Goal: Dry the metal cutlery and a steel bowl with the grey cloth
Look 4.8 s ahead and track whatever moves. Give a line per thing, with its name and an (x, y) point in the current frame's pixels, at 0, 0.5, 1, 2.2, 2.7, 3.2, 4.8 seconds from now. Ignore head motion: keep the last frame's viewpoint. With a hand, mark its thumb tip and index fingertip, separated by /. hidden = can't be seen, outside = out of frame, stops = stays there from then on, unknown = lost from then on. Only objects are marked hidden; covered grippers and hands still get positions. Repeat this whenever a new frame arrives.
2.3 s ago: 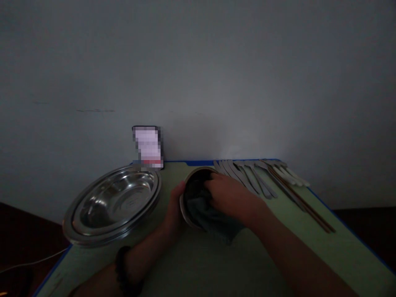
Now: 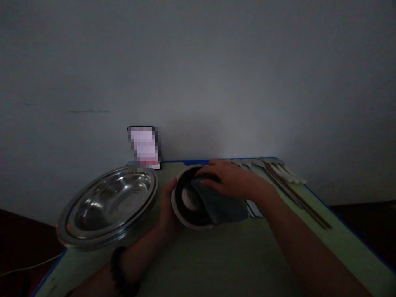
small steel bowl: (196, 196) (196, 197) (195, 196) (194, 201) (199, 198) (199, 196) (197, 188)
grey cloth: (220, 204) (217, 205) (218, 201) (195, 170) (207, 189) (208, 191) (213, 185)
left hand: (178, 176)/(193, 179) (178, 176)/(192, 179) (178, 176)/(193, 178) (174, 192)/(184, 175) (180, 204)/(188, 175) (186, 199)/(190, 171) unknown
right hand: (203, 183)/(195, 175) (198, 184)/(196, 181) (200, 177)/(200, 162) (194, 175)/(199, 167) (208, 183)/(211, 181) (209, 185)/(212, 181) (215, 179)/(216, 176)

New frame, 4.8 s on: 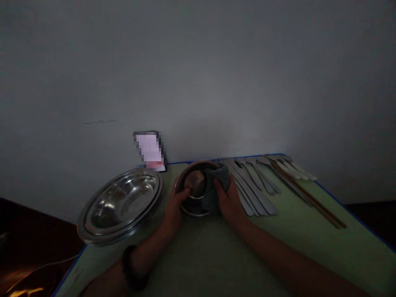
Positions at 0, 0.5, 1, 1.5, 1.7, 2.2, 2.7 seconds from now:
small steel bowl: (199, 188) (195, 189) (200, 196) (198, 188) (201, 193) stops
grey cloth: (215, 185) (212, 185) (215, 183) (213, 184) (216, 182) (216, 180) (219, 178)

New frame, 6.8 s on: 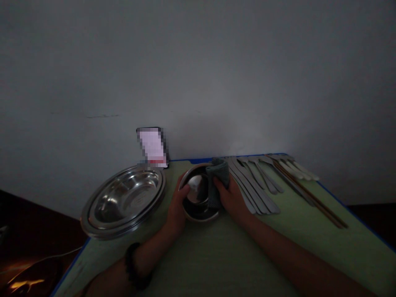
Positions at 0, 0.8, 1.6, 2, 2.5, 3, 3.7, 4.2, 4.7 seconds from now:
small steel bowl: (201, 191) (201, 191) (200, 191) (201, 192) (206, 185) (224, 167) (230, 156) (212, 131) (241, 168)
grey cloth: (217, 179) (214, 179) (214, 179) (218, 176) (225, 162) (227, 135) (241, 146) (229, 146) (245, 145)
left hand: (190, 183)/(193, 172) (184, 180)/(189, 171) (186, 179)/(190, 171) (190, 191)/(190, 173) (196, 191)/(188, 178) (207, 164)/(204, 149) (222, 141)/(225, 143) (207, 134)/(199, 119) (227, 152)/(230, 148)
right hand: (215, 177)/(215, 170) (213, 182)/(214, 175) (213, 182)/(214, 175) (216, 177)/(214, 178) (222, 168)/(222, 166) (239, 145)/(234, 127) (240, 142)/(246, 142) (232, 133)/(233, 133) (245, 147)/(246, 139)

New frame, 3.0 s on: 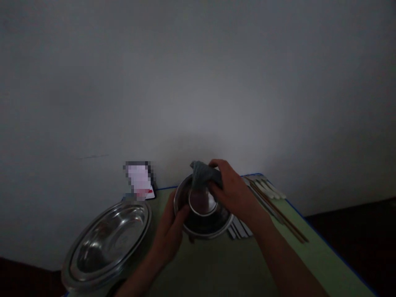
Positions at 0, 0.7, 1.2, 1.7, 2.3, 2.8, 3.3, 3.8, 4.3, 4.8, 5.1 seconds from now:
small steel bowl: (203, 205) (211, 190) (194, 170) (216, 206) (198, 180) (209, 212) (203, 195) (199, 180) (206, 206) (200, 196) (206, 204)
grey cloth: (205, 176) (220, 179) (209, 181) (219, 184) (215, 180) (218, 178) (217, 184) (218, 177) (215, 174) (218, 183) (220, 179)
left hand: (189, 203)/(187, 187) (203, 178)/(207, 178) (189, 175)/(183, 161) (204, 193)/(208, 185) (190, 179)/(187, 166) (200, 192)/(206, 186) (195, 184)/(199, 178) (187, 173)/(189, 162) (194, 185)/(201, 181) (189, 187)/(193, 178) (196, 188)/(203, 176)
right hand: (215, 183)/(210, 169) (219, 175)/(223, 175) (210, 171)/(213, 167) (218, 185)/(219, 179) (213, 171)/(212, 167) (214, 182)/(221, 175) (214, 179)/(215, 175) (220, 172)/(222, 170) (213, 177)/(221, 172) (214, 181)/(218, 178) (217, 176)/(225, 171)

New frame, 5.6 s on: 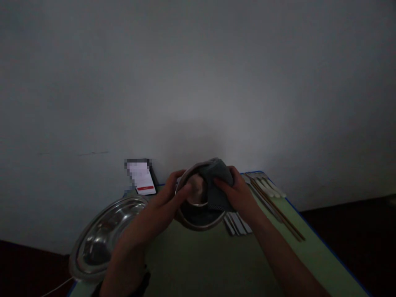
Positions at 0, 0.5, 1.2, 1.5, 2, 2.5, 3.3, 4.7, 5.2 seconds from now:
small steel bowl: (202, 196) (205, 189) (209, 184) (205, 176) (209, 198) (204, 180) (203, 176) (208, 198) (199, 202)
grey cloth: (218, 182) (220, 176) (225, 173) (217, 176) (221, 175) (219, 175) (216, 176) (218, 173) (212, 182)
left hand: (193, 187)/(194, 169) (199, 185)/(197, 162) (203, 185)/(198, 161) (202, 188)/(189, 158) (202, 193)/(205, 172) (195, 179)/(193, 168) (196, 173)/(193, 161) (200, 185)/(206, 176) (187, 175)/(196, 170)
right hand: (216, 178)/(219, 174) (222, 172)/(227, 169) (228, 171)/(230, 169) (219, 175)/(219, 171) (224, 174)/(225, 171) (220, 175)/(221, 173) (218, 175)/(217, 171) (222, 174)/(223, 174) (214, 182)/(211, 180)

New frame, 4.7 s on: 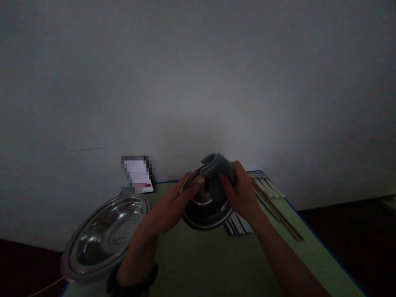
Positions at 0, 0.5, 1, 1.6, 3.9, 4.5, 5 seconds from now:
small steel bowl: (207, 198) (197, 202) (197, 209) (202, 205) (201, 185) (204, 191) (203, 189)
grey cloth: (217, 172) (211, 181) (206, 181) (211, 178) (204, 181) (200, 191) (198, 196)
left hand: (199, 184)/(205, 175) (185, 174)/(195, 168) (190, 180)/(187, 165) (189, 184)/(198, 174) (194, 171)/(200, 164) (194, 174)/(204, 166) (192, 174)/(199, 163)
right hand: (221, 173)/(222, 173) (213, 181)/(210, 179) (210, 179)/(211, 176) (215, 180)/(213, 175) (210, 183)/(211, 168) (198, 198)/(191, 185) (197, 202)/(187, 186)

